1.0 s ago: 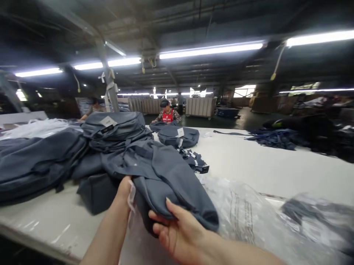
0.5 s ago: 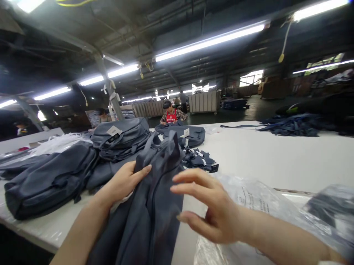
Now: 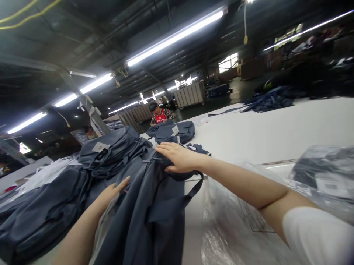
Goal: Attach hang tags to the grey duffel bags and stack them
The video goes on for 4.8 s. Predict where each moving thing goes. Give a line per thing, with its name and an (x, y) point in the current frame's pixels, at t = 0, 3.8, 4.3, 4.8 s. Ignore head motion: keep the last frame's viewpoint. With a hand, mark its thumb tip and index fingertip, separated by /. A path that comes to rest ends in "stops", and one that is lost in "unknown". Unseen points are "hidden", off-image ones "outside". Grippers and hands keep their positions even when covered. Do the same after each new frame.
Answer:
grey duffel bag: (147, 210) hidden hidden (159, 207)
right hand: (167, 171)/(156, 151) (176, 135)/(179, 135) unknown

